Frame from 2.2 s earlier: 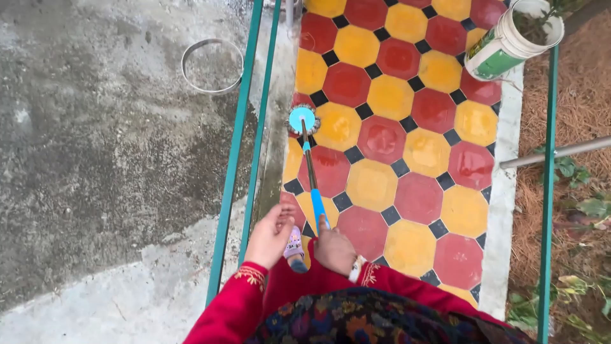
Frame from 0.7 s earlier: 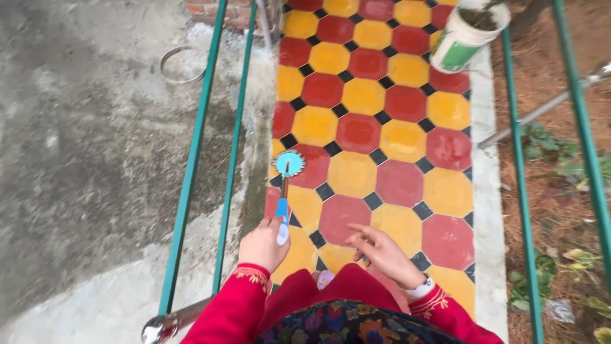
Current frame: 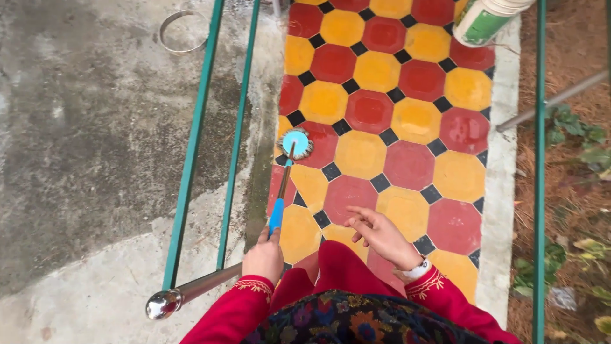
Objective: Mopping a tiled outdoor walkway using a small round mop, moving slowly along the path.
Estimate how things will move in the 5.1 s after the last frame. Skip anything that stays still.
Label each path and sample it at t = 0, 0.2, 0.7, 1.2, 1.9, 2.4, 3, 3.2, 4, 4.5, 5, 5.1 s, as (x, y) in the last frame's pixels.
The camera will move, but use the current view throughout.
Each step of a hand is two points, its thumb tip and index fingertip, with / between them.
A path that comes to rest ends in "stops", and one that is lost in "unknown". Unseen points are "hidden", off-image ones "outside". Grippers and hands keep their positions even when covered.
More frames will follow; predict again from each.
small round mop with blue handle: (285, 179) (285, 166) (264, 211) (248, 279) (277, 186) (287, 180) (296, 284) (295, 276) (315, 172) (327, 246) (338, 266) (343, 247)
left hand: (275, 247)/(277, 229) (278, 223)/(280, 206) (249, 269)/(253, 247) outside/(233, 322) (258, 247)/(263, 227) (277, 230)/(280, 214) (277, 338)/(267, 302) (266, 318)/(265, 294) (261, 276)/(262, 260) (280, 317)/(282, 298) (292, 323)/(295, 303) (291, 315)/(293, 296)
right hand: (351, 219)/(344, 208) (360, 226)/(356, 210) (340, 284)/(332, 264) outside/(297, 337) (360, 264)/(348, 256) (343, 278)/(338, 261) (281, 338)/(278, 319) (279, 343)/(281, 330) (315, 217)/(317, 199) (329, 292)/(330, 279) (336, 319)/(336, 308) (344, 304)/(343, 292)

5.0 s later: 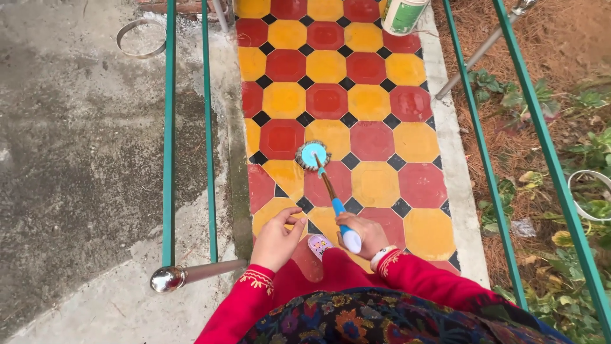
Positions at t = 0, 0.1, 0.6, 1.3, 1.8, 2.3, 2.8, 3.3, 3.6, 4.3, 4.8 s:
small round mop with blue handle: (330, 189) (331, 174) (328, 124) (353, 203) (362, 194) (375, 118) (385, 133) (407, 201) (413, 196) (442, 158) (426, 189)
left hand: (303, 220)/(301, 210) (300, 214)/(299, 206) (295, 197)/(291, 190) (329, 244)/(330, 233) (335, 230)/(337, 220) (353, 169)/(348, 165) (366, 184)/(361, 178) (396, 226)/(393, 215) (399, 223)/(395, 213) (416, 182)/(409, 174) (408, 217)/(404, 208)
right hand: (338, 235)/(337, 225) (343, 223)/(340, 212) (328, 163)/(329, 151) (365, 245)/(366, 233) (375, 242)/(373, 230) (379, 159)/(379, 144) (393, 174)/(393, 159) (420, 247)/(422, 236) (425, 236)/(424, 227) (448, 193)/(456, 175) (449, 249)/(440, 229)

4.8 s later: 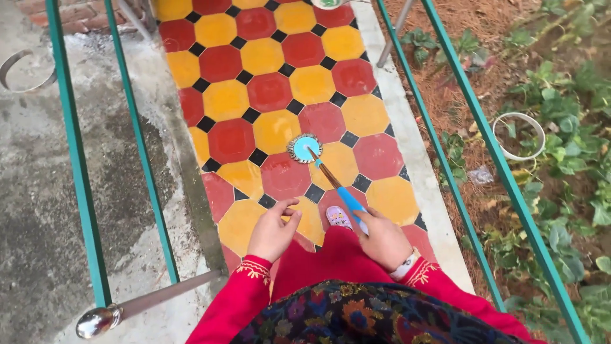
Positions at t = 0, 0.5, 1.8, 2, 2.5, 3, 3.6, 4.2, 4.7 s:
small round mop with blue handle: (329, 176) (327, 155) (349, 166) (348, 168) (346, 116) (345, 108) (371, 177) (368, 112) (382, 78)
left hand: (299, 214)/(300, 203) (289, 204)/(290, 193) (317, 209)/(318, 198) (319, 207)/(319, 198) (306, 177)/(303, 168) (301, 186)/(298, 175) (329, 220)/(329, 207) (328, 176)/(327, 165) (353, 142)/(346, 141)
right hand: (358, 232)/(351, 212) (357, 209)/(357, 192) (389, 207)/(389, 191) (381, 214)/(383, 199) (373, 156)/(372, 143) (374, 144)/(372, 134) (410, 226)/(410, 211) (392, 153)/(393, 142) (405, 118)/(406, 107)

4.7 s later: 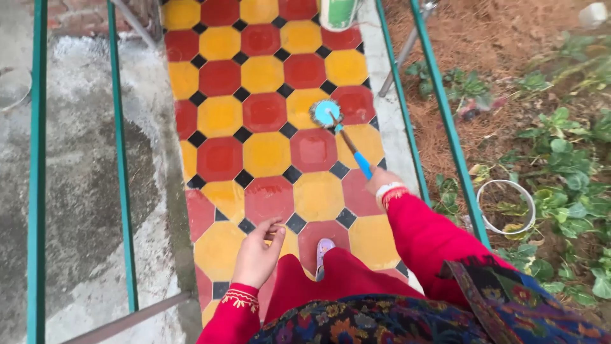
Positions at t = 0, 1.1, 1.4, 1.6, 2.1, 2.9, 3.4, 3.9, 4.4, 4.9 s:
small round mop with blue handle: (347, 140) (379, 210) (381, 163) (383, 140) (394, 163) (421, 204) (422, 141) (433, 150) (456, 210) (442, 163)
left hand: (283, 229)/(282, 221) (342, 282)/(342, 265) (349, 238)/(347, 224) (348, 223)/(345, 209) (352, 231)/(353, 219) (378, 233)/(380, 222) (366, 202)/(365, 190) (389, 211)/(386, 200) (424, 233)/(428, 225) (412, 210)/(410, 202)
right hand: (366, 187)/(371, 172) (405, 269)/(407, 248) (404, 211)/(404, 193) (405, 180)/(405, 166) (428, 204)/(429, 189) (455, 273)/(454, 253) (438, 187)/(437, 172) (453, 201)/(452, 186) (495, 286)/(492, 264) (483, 232)/(476, 209)

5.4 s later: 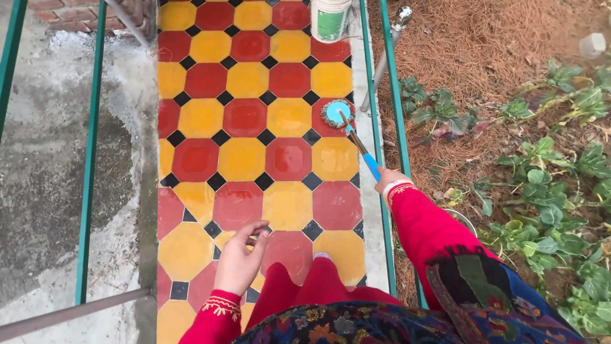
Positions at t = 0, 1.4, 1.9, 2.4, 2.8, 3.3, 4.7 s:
small round mop with blue handle: (357, 141) (338, 267) (362, 272) outside outside (355, 271) (314, 307)
left hand: (265, 232)/(268, 224) outside/(236, 330) outside outside outside outside outside
right hand: (380, 185)/(379, 167) (358, 343)/(366, 313) outside/(380, 313) outside outside (376, 337)/(379, 306) outside

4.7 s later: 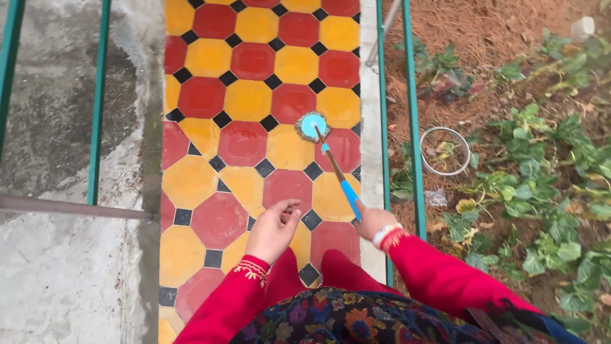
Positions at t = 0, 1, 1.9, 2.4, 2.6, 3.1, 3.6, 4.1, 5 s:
small round mop with blue handle: (333, 162) (330, 205) (286, 141) (302, 190) (309, 211) (278, 185) (208, 144) (201, 186) (176, 205)
left hand: (297, 214)/(300, 205) (334, 227)/(335, 217) (257, 213)/(260, 203) (298, 234)/(298, 222) (311, 247)/(311, 235) (255, 231)/(260, 221) (157, 215)/(168, 205) (145, 234)/(157, 221) (85, 282)/(99, 267)
right hand: (353, 226)/(356, 203) (356, 279)/(357, 248) (306, 196)/(309, 174) (337, 256)/(332, 230) (353, 278)/(346, 247) (320, 250)/(313, 223) (229, 201)/(237, 179) (220, 248)/(231, 224) (198, 270)/(207, 242)

